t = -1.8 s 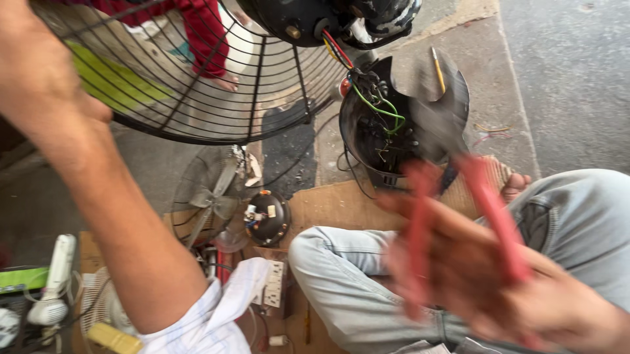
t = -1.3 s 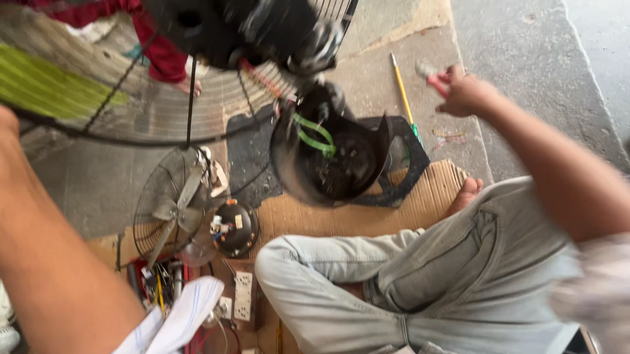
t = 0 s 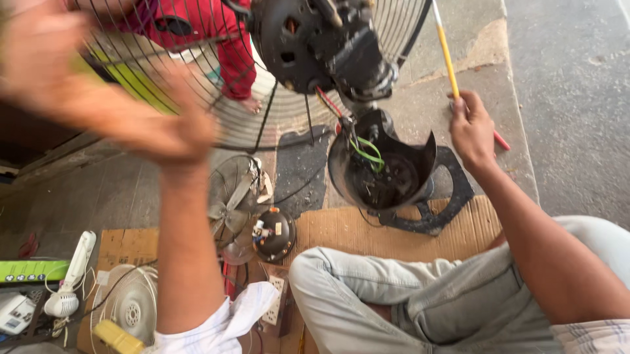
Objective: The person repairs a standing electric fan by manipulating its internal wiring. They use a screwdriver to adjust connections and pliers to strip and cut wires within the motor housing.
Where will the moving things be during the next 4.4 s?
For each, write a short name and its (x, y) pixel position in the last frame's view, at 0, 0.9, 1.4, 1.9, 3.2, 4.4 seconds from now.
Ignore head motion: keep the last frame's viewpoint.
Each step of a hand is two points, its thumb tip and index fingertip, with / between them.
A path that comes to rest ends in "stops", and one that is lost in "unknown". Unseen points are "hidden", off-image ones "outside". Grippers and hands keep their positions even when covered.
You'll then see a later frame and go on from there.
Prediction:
yellow screwdriver with green handle: (452, 77) (421, 150) (427, 151) (429, 153) (397, 158) (421, 153)
black standing fan: (340, 84) (355, 96) (365, 96) (363, 98) (342, 103) (334, 81)
left hand: (196, 62)/(90, 26) (369, 95)/(376, 17) (366, 96)/(369, 20) (365, 99)/(368, 23) (373, 96)/(385, 5) (385, 103)/(402, 69)
right hand: (457, 104)/(455, 102) (421, 165)/(413, 154) (425, 166)/(409, 158) (418, 165)/(421, 154) (413, 161)/(406, 149) (429, 149)/(441, 141)

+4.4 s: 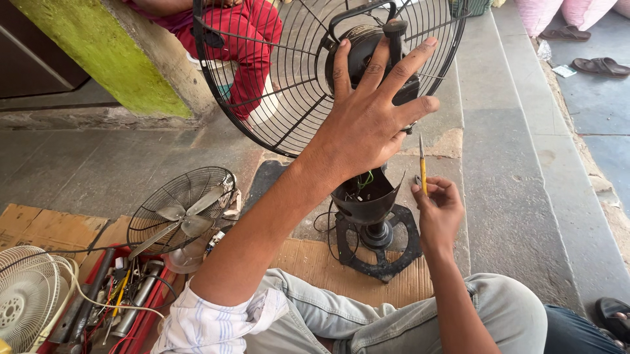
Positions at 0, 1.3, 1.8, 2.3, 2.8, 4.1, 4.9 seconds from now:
yellow screwdriver with green handle: (423, 177) (425, 265) stops
left hand: (405, 132)/(431, 107) (401, 129)/(437, 83) (400, 129)/(442, 84) (380, 110)/(438, 60) (378, 109)/(438, 61) (383, 114)/(431, 78) (389, 118)/(415, 111)
right hand: (413, 190)/(423, 185) (408, 134)/(402, 128) (406, 138)/(414, 131) (419, 145)/(429, 146) (404, 131)/(413, 131) (409, 129)/(418, 129) (424, 121)/(411, 120)

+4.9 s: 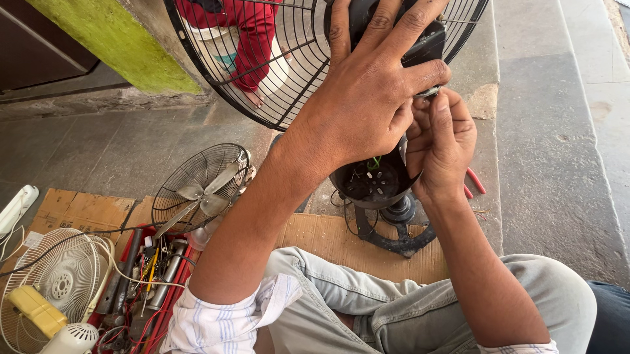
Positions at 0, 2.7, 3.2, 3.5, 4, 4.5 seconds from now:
black standing fan: (389, 74) (372, 251) stops

